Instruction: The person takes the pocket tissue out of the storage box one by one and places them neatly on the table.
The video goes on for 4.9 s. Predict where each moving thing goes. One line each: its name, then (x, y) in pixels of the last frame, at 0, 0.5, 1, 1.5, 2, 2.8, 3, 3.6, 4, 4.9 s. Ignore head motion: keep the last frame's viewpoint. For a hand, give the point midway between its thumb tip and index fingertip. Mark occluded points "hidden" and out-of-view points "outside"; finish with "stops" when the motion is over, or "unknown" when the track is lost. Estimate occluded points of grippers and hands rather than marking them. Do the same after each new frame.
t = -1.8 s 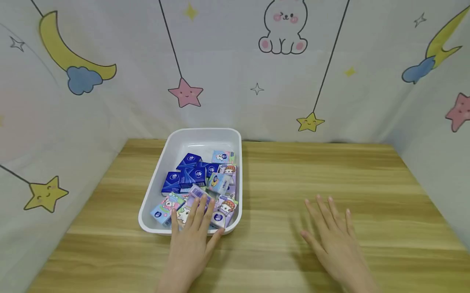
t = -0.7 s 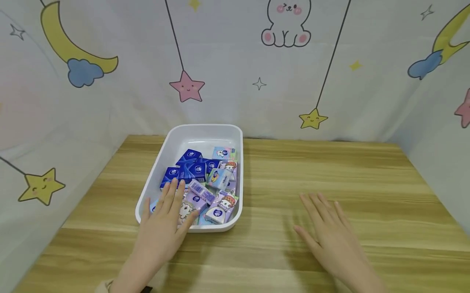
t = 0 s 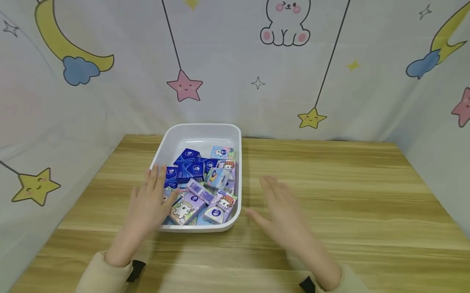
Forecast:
purple tissue pack with red-hatted cartoon: (220, 208) (220, 208) (215, 208) (217, 207) (219, 198) (265, 168) (262, 170) (261, 173) stops
left hand: (169, 176) (160, 171) (147, 175) stops
right hand: (249, 191) (221, 195) (212, 205) (213, 205) (214, 195) (256, 163) (253, 167) stops

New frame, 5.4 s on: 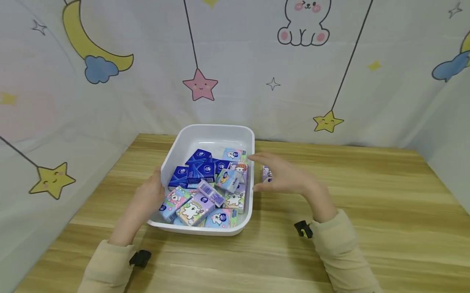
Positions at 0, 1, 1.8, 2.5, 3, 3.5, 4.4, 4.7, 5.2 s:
light blue tissue pack with yellow moon: (229, 181) (228, 180) (227, 184) (236, 175) (260, 173) (284, 163) (291, 176) stops
right hand: (247, 171) (223, 174) (222, 178) (229, 174) (253, 170) (276, 163) (285, 175) stops

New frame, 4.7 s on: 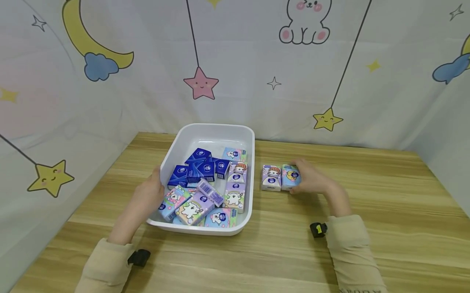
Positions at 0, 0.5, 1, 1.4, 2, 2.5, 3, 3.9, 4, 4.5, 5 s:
purple tissue pack with unicorn: (234, 196) (234, 196) (234, 196) (234, 196) (234, 196) (234, 196) (233, 196) (231, 196) (231, 195) (232, 192) (235, 175)
right hand: (285, 177) (283, 178) (283, 177) (281, 172) (257, 169) (234, 188) (230, 196) (233, 193) (233, 193) (233, 187) (236, 174)

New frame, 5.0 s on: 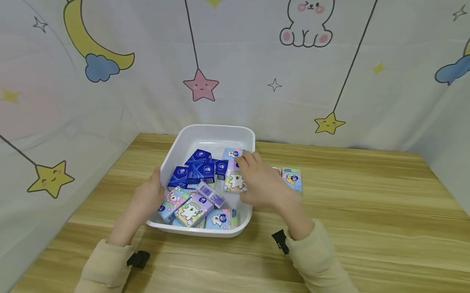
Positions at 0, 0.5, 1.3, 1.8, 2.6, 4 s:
purple tissue pack with unicorn: (235, 177) (265, 164) (299, 166) (308, 173) (310, 180) (310, 183)
right hand: (235, 175) (263, 164) (291, 166) (303, 172) (305, 176) (298, 178)

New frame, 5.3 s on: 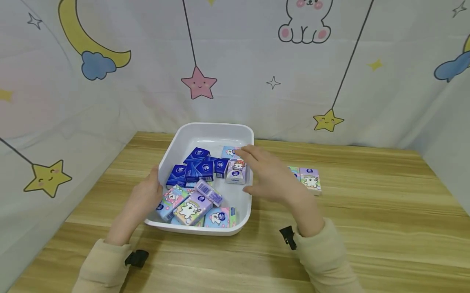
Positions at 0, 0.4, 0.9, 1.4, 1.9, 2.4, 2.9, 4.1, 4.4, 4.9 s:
lilac tissue pack with cartoon and barcode: (209, 192) (209, 192) hidden hidden hidden (212, 194) (221, 182) (253, 166) (271, 163) (314, 163)
right hand: (235, 170) (211, 185) (202, 190) (202, 195) (203, 194) (209, 188) (219, 178) (252, 166) (271, 163) (313, 164)

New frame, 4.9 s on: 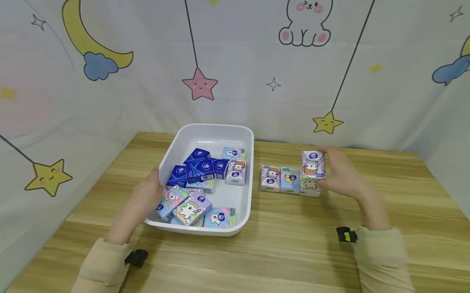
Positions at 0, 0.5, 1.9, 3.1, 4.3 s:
lilac tissue pack with cartoon and barcode: (314, 164) (328, 171) (330, 184) (329, 185) (332, 180)
right hand: (312, 166) (324, 172) (326, 183) (320, 180) (272, 166)

